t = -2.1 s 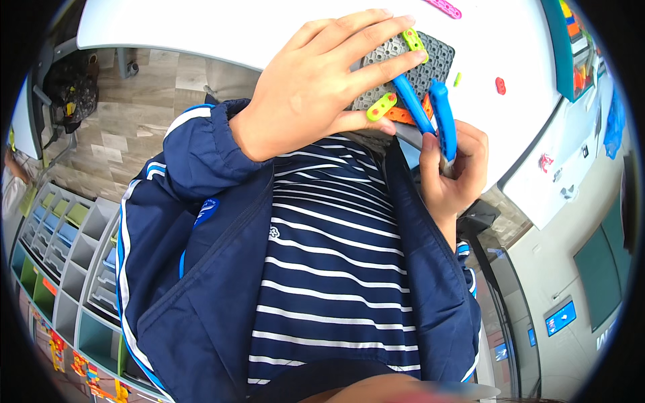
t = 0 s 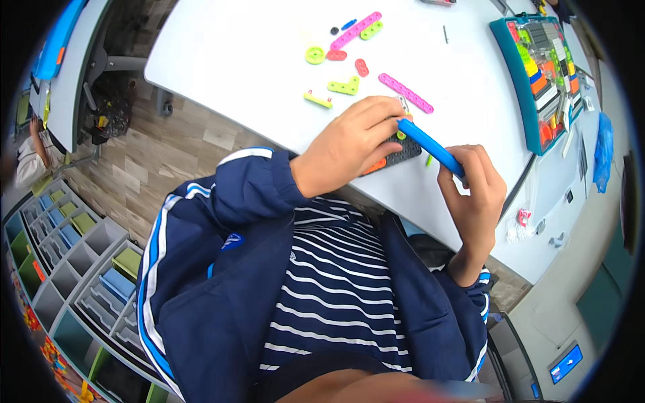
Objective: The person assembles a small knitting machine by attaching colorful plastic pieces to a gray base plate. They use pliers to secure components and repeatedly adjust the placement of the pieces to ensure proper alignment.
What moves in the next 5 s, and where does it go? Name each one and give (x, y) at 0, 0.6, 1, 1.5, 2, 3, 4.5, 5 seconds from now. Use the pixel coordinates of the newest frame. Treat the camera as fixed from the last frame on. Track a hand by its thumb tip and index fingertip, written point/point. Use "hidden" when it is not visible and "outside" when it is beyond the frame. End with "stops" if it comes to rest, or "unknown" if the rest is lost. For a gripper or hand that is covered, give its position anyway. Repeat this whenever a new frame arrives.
blue-handled pliers: (438, 153) (502, 141) (499, 137) (483, 136) (489, 137) stops
gray base plate with orange L-piece: (395, 147) (379, 133) stops
short lime green strip: (401, 133) (360, 66) (320, 59) (326, 71) hidden hidden hidden hidden
small red oval piece: (337, 55) (337, 55) (337, 55) (362, 93) (382, 129) (386, 124) (379, 110) (383, 83)
small red oval piece: (467, 154) (467, 154) (467, 154) (467, 154) (467, 150) (466, 150) (405, 129) (413, 135)
left hand: (397, 148)/(409, 123) (349, 74)/(357, 56) (313, 61)/(320, 47) (343, 50)/(342, 40) (382, 131)/(398, 115) (383, 127)/(396, 111) (379, 113)/(384, 97) (374, 89)/(382, 76)
right hand: (446, 169)/(450, 157) (498, 147)/(504, 148) (498, 148)/(512, 146) (475, 157)/(481, 152) (465, 154)/(473, 145) (464, 155)/(471, 147) (400, 137)/(405, 118) (400, 137)/(408, 126)

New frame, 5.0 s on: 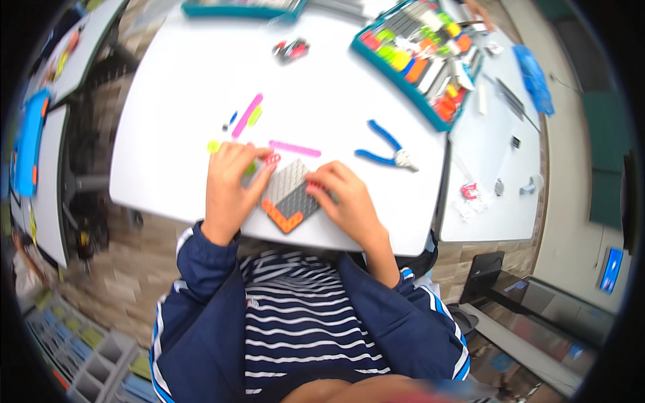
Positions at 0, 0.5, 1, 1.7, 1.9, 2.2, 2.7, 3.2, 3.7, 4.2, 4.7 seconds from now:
small red oval piece: (272, 158) (290, 121) (304, 129) hidden hidden hidden hidden hidden hidden hidden hidden
small red oval piece: (313, 185) (325, 134) (314, 137) hidden hidden hidden hidden hidden hidden hidden hidden
white and teal packet: (463, 75) (463, 75) (463, 75) (463, 75) (463, 75) (463, 75) (460, 73) (489, 96) (491, 107) stops
white perforated beam: hidden hidden hidden hidden hidden hidden hidden (452, 71) (450, 66) (465, 67) (461, 49)
left hand: (269, 165)/(269, 153) (289, 128)/(292, 116) (295, 138)/(298, 103) (309, 118)/(324, 98) (303, 114)/(317, 102) (300, 115)/(312, 107) (301, 115)/(312, 110) stops
right hand: (309, 191)/(310, 180) (315, 140)/(320, 130) (301, 149)/(308, 124) (358, 134)/(363, 122) (350, 138)/(357, 123) (366, 126)/(368, 116) (443, 72)/(467, 74) (476, 94)/(483, 97) (447, 74)/(455, 74) (461, 80)/(470, 79) (448, 86)/(454, 86)

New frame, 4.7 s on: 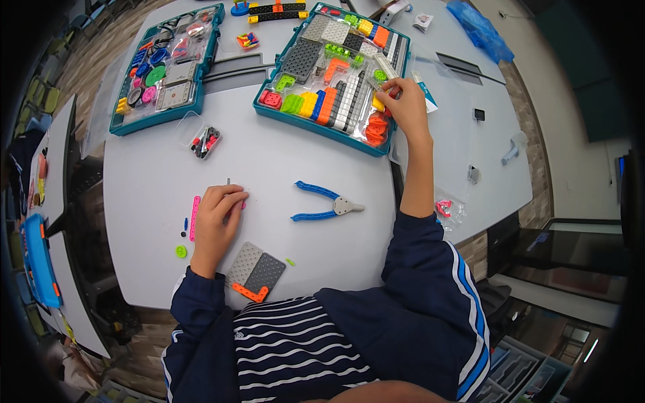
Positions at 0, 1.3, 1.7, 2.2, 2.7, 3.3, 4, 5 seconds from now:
yellow V-shaped piece: hidden (378, 90) (383, 96) (384, 96) (386, 96) (388, 95) (387, 96) (259, 251)
white perforated beam: (376, 86) (386, 67) (386, 67) (386, 67) (386, 67) (386, 67) (386, 67) hidden
left hand: (238, 202)/(244, 195) (240, 205)/(245, 197) (239, 206)/(245, 197) (239, 207)/(246, 197) (239, 206)/(245, 198) (244, 205)/(247, 197) (247, 205)/(248, 198) (247, 288)/(223, 268)
right hand: (379, 94)/(385, 90) (362, 90)/(368, 87) (389, 90)/(391, 83) (391, 95)/(392, 87) (390, 96)/(395, 90) (396, 86)/(400, 86) (395, 89)/(399, 88) (256, 234)/(255, 228)

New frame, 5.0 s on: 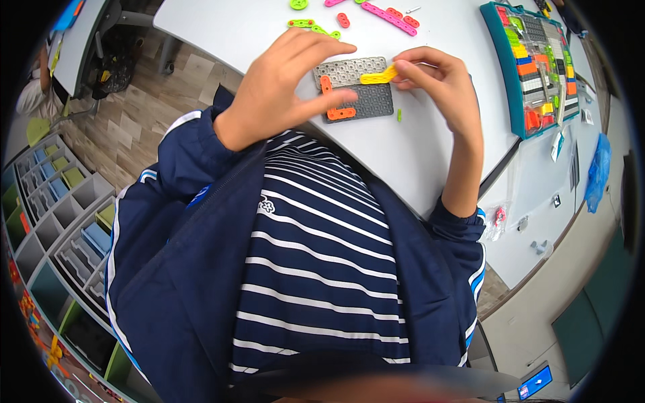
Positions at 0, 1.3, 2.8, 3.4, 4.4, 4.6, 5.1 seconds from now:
yellow V-shaped piece: (380, 78) (368, 84) stops
left hand: (343, 94)/(353, 49) (347, 84)/(354, 71) stops
right hand: (399, 64)/(394, 60) (387, 81)/(385, 70) stops

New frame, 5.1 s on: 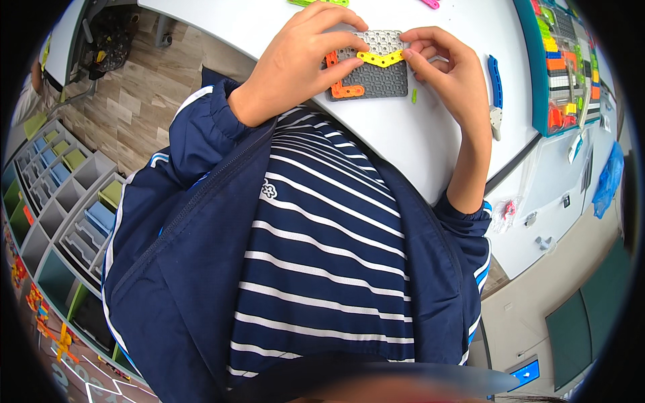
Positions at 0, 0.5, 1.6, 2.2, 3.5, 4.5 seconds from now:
yellow V-shaped piece: (382, 61) (381, 62) (381, 71) (381, 67) (376, 74) (381, 77)
left hand: (359, 62)/(363, 46) (358, 62)/(362, 47) (358, 70)/(362, 53) (359, 63)/(360, 49) (354, 71)/(357, 57) (358, 76)/(358, 60)
right hand: (406, 55)/(401, 38) (404, 57)/(402, 40) (404, 65)/(400, 45) (403, 62)/(400, 41) (400, 68)/(398, 42) (405, 70)/(399, 44)

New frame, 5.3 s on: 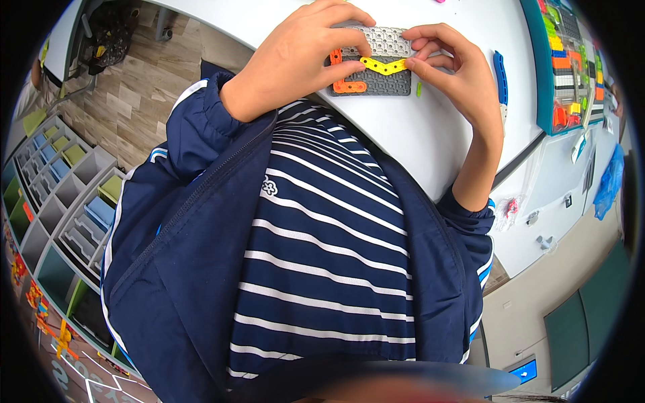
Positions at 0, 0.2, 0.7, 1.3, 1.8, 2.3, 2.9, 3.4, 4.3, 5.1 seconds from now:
yellow V-shaped piece: (385, 70) (385, 69) (387, 70) (387, 71) (386, 67) (414, 54) (591, 146) (575, 117) (573, 107) hidden
left hand: (362, 65)/(362, 51) (362, 65)/(361, 51) (363, 65)/(361, 51) (364, 66)/(362, 52) (359, 65)/(360, 52) (374, 54)/(386, 43) (364, 45)/(376, 31) (362, 44)/(371, 34) (319, 29)/(328, 19) outside
right hand: (411, 63)/(404, 38) (411, 65)/(404, 38) (412, 64)/(405, 39) (413, 64)/(405, 39) (414, 55)/(404, 38) (420, 78)/(409, 57) (591, 143)/(590, 139) (572, 111)/(577, 113) (572, 114)/(577, 112) (553, 92)/(560, 89)

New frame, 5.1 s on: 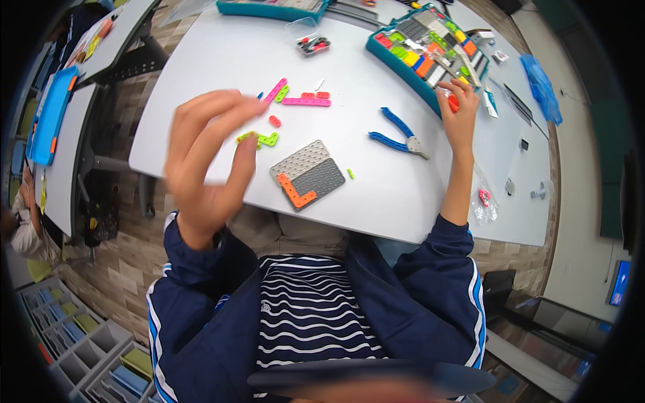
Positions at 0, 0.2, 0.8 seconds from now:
left hand: (250, 149)/(255, 119) (253, 146)/(240, 112) (245, 143)/(240, 126)
right hand: (438, 93)/(440, 85) (416, 99)/(419, 88) (351, 114)/(348, 97)

